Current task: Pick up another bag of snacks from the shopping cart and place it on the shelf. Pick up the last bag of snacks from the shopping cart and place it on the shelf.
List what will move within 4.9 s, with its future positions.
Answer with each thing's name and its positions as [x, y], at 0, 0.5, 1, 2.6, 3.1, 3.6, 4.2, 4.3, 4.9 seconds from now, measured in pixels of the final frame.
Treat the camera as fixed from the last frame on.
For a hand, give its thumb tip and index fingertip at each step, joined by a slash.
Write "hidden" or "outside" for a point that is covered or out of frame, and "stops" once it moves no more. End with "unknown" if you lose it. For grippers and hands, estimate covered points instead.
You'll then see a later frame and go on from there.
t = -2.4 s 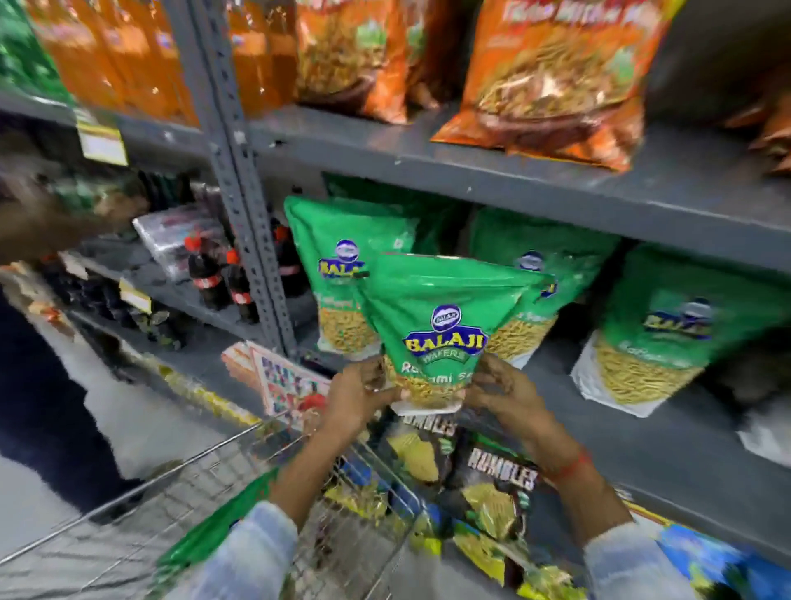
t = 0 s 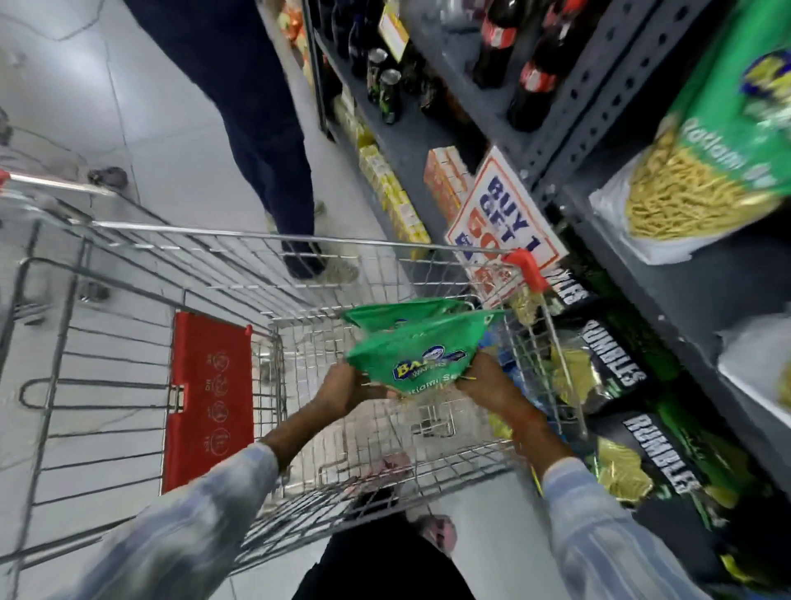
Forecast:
green Balaji Ratlami Sev bag: [423, 359] outside outside hidden hidden outside stops
green Balaji Ratlami Sev bag: [398, 314] [398, 314] [398, 314] [396, 322] [416, 335] [660, 378] outside outside outside
right hand: [455, 385]/[446, 364] outside outside [430, 347]/[425, 341] [457, 366]/[445, 336] [678, 448]/[671, 414] outside outside outside

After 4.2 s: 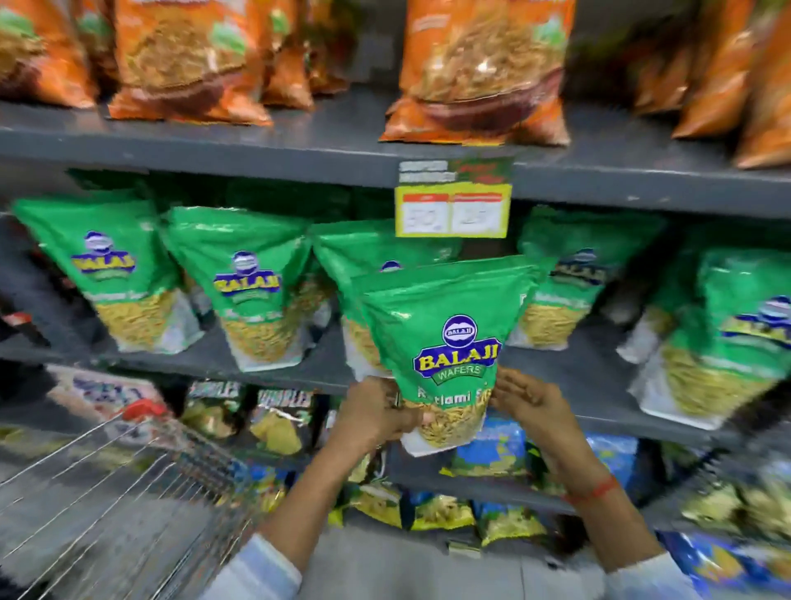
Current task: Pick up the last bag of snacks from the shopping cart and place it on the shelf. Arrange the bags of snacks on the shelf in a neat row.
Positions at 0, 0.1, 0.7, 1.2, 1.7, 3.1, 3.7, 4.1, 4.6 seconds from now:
green Balaji Ratlami Sev bag: [358, 278] [358, 278] [358, 278] [358, 278] [358, 278] [358, 278] [358, 278] [358, 278] [400, 304]
green Balaji Ratlami Sev bag: [451, 353] [491, 347] [561, 319] [556, 317] [556, 317] [580, 325] stops
green Balaji Ratlami Sev bag: [732, 336] [732, 336] [732, 336] [732, 336] [730, 345] [721, 365] stops
left hand: [433, 419]/[416, 411] [470, 409]/[454, 393] [531, 358]/[491, 342] [677, 396]/[634, 353] [699, 405]/[659, 407] [558, 392]/[519, 349] [543, 375]/[486, 325] [397, 349]/[335, 319] [381, 369]/[368, 340]
right hand: [497, 402]/[483, 382] [527, 399]/[522, 376] [595, 360]/[597, 348] [725, 385]/[751, 392] [734, 399]/[752, 380] [604, 358]/[586, 350] [621, 369]/[611, 347] [452, 345]/[465, 323] [406, 340]/[416, 346]

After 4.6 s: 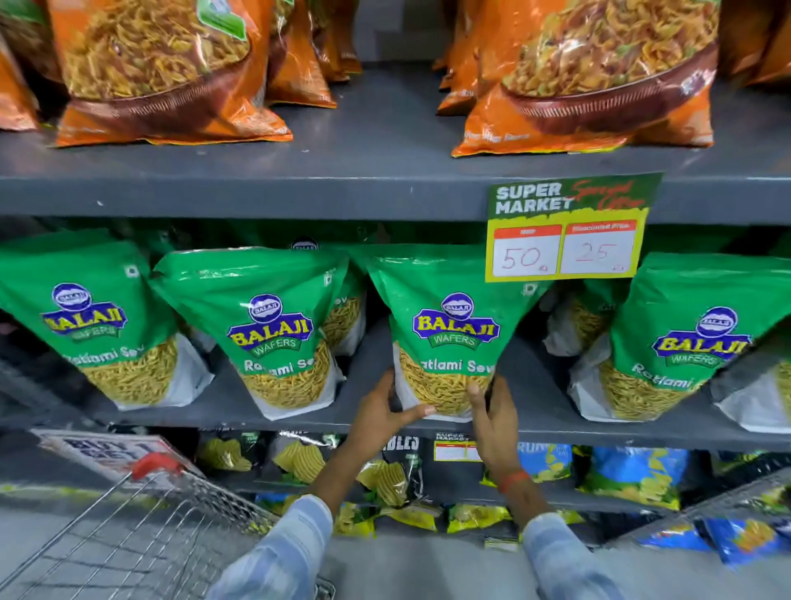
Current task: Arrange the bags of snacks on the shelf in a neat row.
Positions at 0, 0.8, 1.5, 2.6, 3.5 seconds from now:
green Balaji Ratlami Sev bag: [269, 332] [269, 332] [269, 332] [313, 325] [324, 324]
green Balaji Ratlami Sev bag: [452, 332] [453, 327] [469, 326] stops
green Balaji Ratlami Sev bag: [93, 324] [93, 324] [93, 324] [93, 324] [114, 321]
left hand: [435, 407]/[410, 368] [437, 407]/[410, 367] [302, 394]/[205, 360] [292, 408]/[277, 378] [141, 390]/[98, 369]
right hand: [470, 379]/[471, 377] [481, 378]/[488, 355] [333, 382]/[367, 345] [303, 389]/[324, 364] [172, 382]/[199, 354]

